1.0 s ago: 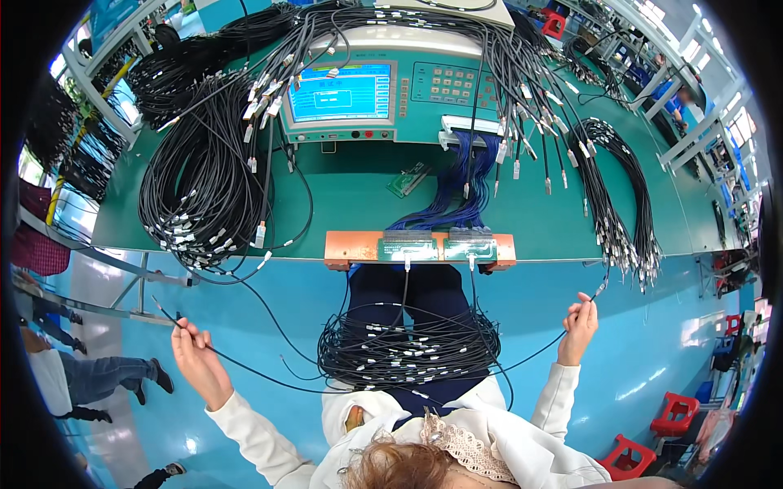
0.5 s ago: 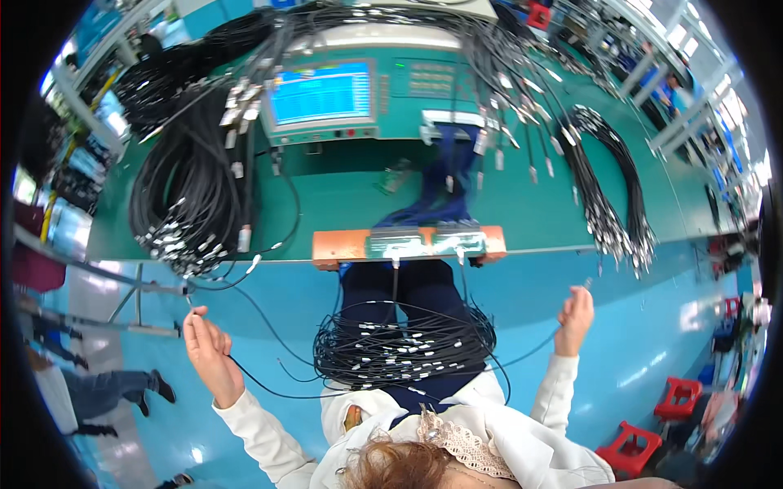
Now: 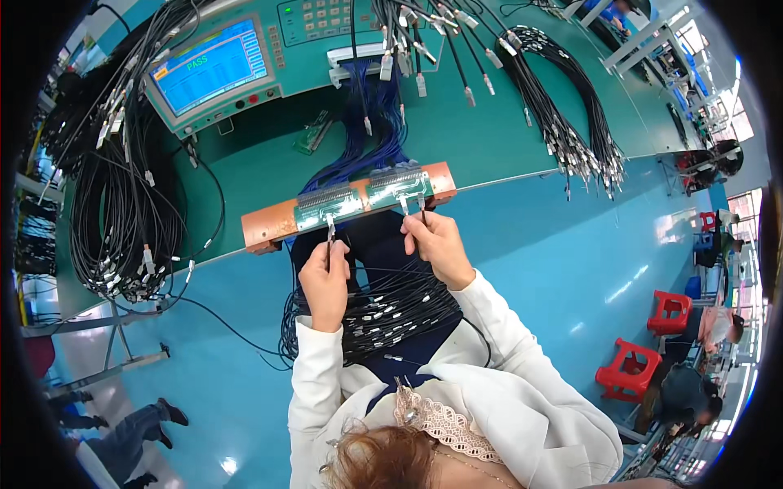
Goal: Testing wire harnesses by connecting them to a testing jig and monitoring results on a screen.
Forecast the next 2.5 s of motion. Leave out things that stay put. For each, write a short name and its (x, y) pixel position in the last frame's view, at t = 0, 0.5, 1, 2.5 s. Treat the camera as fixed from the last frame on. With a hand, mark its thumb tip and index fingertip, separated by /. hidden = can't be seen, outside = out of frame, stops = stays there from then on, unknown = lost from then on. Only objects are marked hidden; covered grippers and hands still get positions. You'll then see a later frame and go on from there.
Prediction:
black cable with white connectors: (410, 361) (361, 355) (393, 329) (396, 303)
left hand: (341, 246)/(350, 256) (163, 361)/(167, 350) (339, 247)/(354, 242) (346, 230)/(353, 228)
right hand: (409, 223)/(404, 236) (548, 226)/(538, 224) (407, 218)/(395, 232) (412, 207)/(402, 217)

